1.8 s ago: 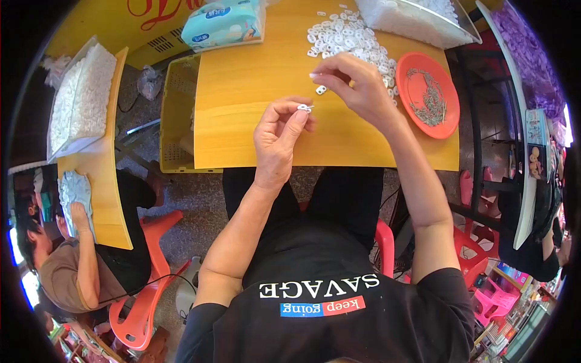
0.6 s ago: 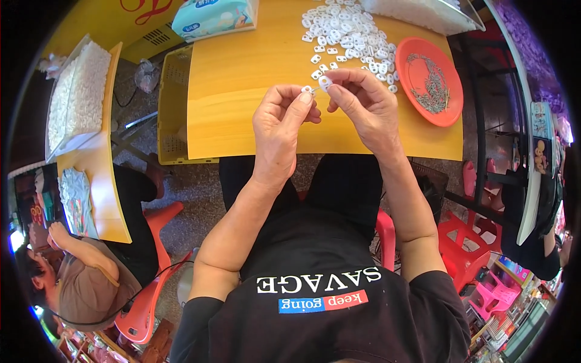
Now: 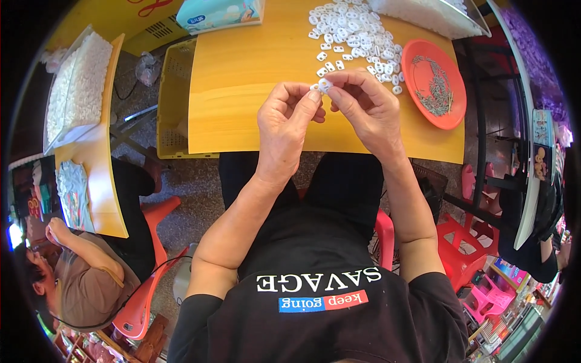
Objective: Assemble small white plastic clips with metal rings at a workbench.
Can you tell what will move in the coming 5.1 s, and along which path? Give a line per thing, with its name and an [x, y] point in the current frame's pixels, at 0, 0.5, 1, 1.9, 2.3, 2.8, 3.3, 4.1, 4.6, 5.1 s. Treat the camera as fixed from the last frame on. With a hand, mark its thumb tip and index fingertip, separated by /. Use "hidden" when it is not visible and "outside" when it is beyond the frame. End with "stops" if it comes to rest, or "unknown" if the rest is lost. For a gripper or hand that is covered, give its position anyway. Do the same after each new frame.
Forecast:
small white two-hole clip base: [315, 88] [315, 90] [308, 110] [181, 80] hidden hidden hidden hidden hidden hidden
white oval clip cover: [324, 85] [318, 87] [309, 107] [181, 80] hidden hidden hidden hidden hidden hidden
small white two-hole clip base: [340, 64] [340, 64] [340, 64] [340, 64] [340, 64] [340, 71] [333, 91] [344, 109] [343, 107] [333, 91]
left hand: [315, 91]/[315, 92] [314, 94]/[317, 94] [308, 112]/[326, 94] [197, 82]/[188, 67] [218, 82]/[205, 61] [316, 98]/[318, 79] [327, 97]/[329, 84] [338, 111]/[340, 106] [337, 107]/[339, 104] [328, 95]/[328, 90]
right hand: [333, 91]/[330, 79] [326, 93]/[322, 82] [324, 103]/[312, 66] [354, 77]/[354, 64] [344, 70]/[348, 67] [349, 70]/[346, 65] [345, 91]/[334, 88] [426, 85]/[426, 82] [421, 85]/[425, 85] [395, 78]/[387, 66]

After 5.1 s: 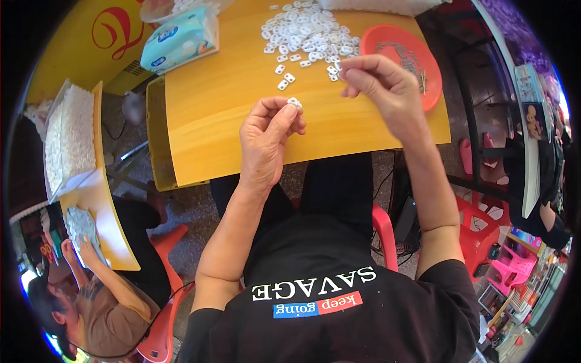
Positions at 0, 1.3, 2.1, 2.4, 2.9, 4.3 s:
small white two-hole clip base: [294, 103] [290, 105] [286, 102] [288, 110] [294, 112] [292, 115]
small metal wire ring: [340, 72] [297, 107] [292, 103] [293, 111] hidden [298, 114]
left hand: [290, 108]/[290, 103] [290, 112]/[287, 107] [283, 106]/[286, 106] [287, 116]/[287, 114] [294, 117]/[294, 115] [289, 120]/[289, 116]
right hand: [352, 74]/[342, 64] [303, 101]/[302, 101] [304, 99]/[297, 95] [300, 108]/[302, 108] [303, 112]/[302, 113] [325, 72]/[322, 64]

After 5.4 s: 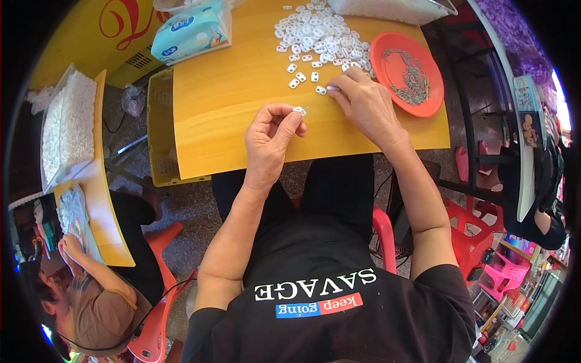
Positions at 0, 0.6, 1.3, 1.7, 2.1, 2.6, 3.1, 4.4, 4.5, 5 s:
small white two-hole clip base: [299, 111] [300, 110] [298, 108] [297, 107] [298, 106] [296, 106] [295, 105] [298, 131] [296, 136] [249, 143]
white oval clip cover: [332, 88] [319, 100] [317, 102] [311, 101] [312, 98] [310, 99] [308, 98] [299, 130] [296, 135] [249, 142]
left hand: [296, 115]/[295, 111] [296, 114]/[296, 110] [295, 112]/[295, 110] [296, 111]/[295, 110] [295, 110]/[296, 110] [296, 109]/[295, 110] [295, 108]/[295, 110] [302, 138]/[318, 121] [299, 143]/[315, 126] [250, 149]/[272, 135]
right hand: [336, 90]/[337, 83] [325, 101]/[310, 92] [327, 99]/[316, 90] [321, 105]/[311, 90] [320, 102]/[311, 89] [317, 103]/[309, 90] [314, 104]/[309, 88] [307, 130]/[297, 83] [304, 135]/[292, 85] [261, 147]/[249, 92]

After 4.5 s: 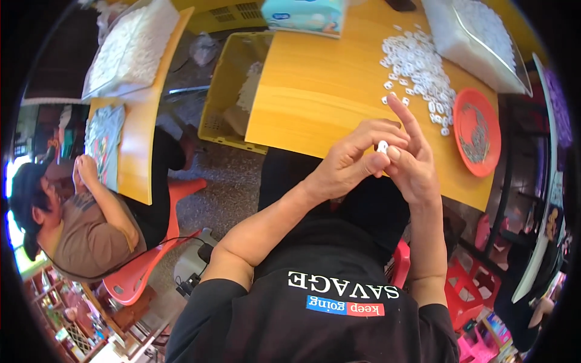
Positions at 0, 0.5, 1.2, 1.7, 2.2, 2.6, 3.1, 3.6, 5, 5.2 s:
small white two-hole clip base: [382, 147] [344, 135] [224, 72] hidden hidden hidden hidden hidden hidden hidden
white oval clip cover: [383, 146] [344, 134] [224, 72] hidden hidden hidden hidden hidden hidden hidden
left hand: [388, 154]/[402, 145] [347, 141]/[366, 137] [235, 74]/[225, 63] [300, 83]/[296, 56] [399, 110]/[405, 89] [399, 110]/[407, 96] [404, 114]/[415, 104] [411, 119]/[425, 106] [375, 125]/[383, 113] [377, 122]/[383, 112]
right hand: [392, 149]/[390, 100] [356, 144]/[353, 89] [419, 135]/[423, 117] [407, 146]/[419, 121] [418, 139]/[431, 117] [417, 139]/[429, 120] [418, 139]/[429, 120] [420, 139]/[430, 121] [405, 114]/[408, 114] [403, 110]/[406, 110]

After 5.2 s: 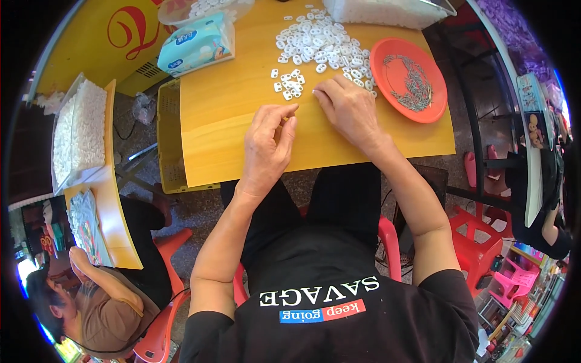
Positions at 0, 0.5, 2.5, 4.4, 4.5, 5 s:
small white two-hole clip base: [315, 92] [305, 108] [317, 111] hidden [316, 111] [314, 110]
small metal wire ring: hidden hidden [390, 59] [320, 114] [320, 114] [314, 110]
left hand: [294, 120]/[296, 108] [308, 111]/[309, 109] [314, 111]/[316, 109] unknown
right hand: [320, 95]/[324, 93] [319, 109]/[323, 108] [398, 65]/[393, 56] [324, 104]/[319, 105] [323, 104]/[319, 105] [321, 107]/[320, 109]

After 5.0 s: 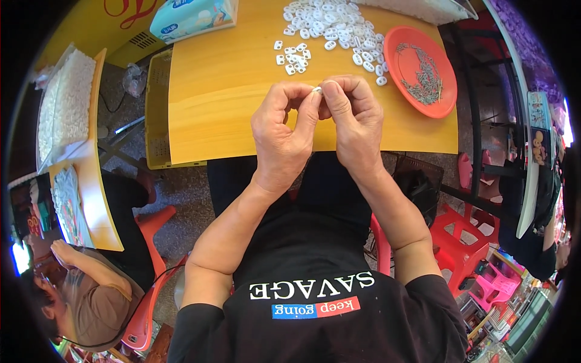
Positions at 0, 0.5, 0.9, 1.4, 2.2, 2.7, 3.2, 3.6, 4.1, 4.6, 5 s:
small white two-hole clip base: [317, 89] [306, 84] [313, 87] [314, 86] [315, 90] [311, 93] [305, 90] [297, 84] [303, 82] stops
small metal wire ring: [319, 88] [314, 83] [319, 90] [319, 86] [320, 91] [315, 92] [312, 88] [303, 81] [309, 79] [311, 82] [313, 81]
white oval clip cover: [330, 44] [330, 44] [330, 44] [330, 44] [330, 44] [330, 44] [327, 44] [322, 63] [316, 73] [318, 75] [323, 70]
left hand: [320, 97]/[313, 97] [304, 85]/[304, 87] [312, 89]/[309, 91] [311, 86]/[310, 89] [314, 92]/[311, 96] [310, 95]/[309, 97] [300, 91]/[301, 93] [293, 84]/[295, 87] [298, 82]/[299, 85] [305, 84]/[304, 86] [305, 85]/[303, 86]
right hand: [328, 85]/[325, 88] [328, 75]/[314, 78] [322, 82]/[324, 86] [326, 78]/[323, 79] [325, 93]/[333, 90] [321, 96]/[324, 92] [343, 46]/[330, 39] [325, 65]/[323, 58] [331, 71]/[317, 64] [328, 75]/[318, 65] [329, 75]/[326, 66]

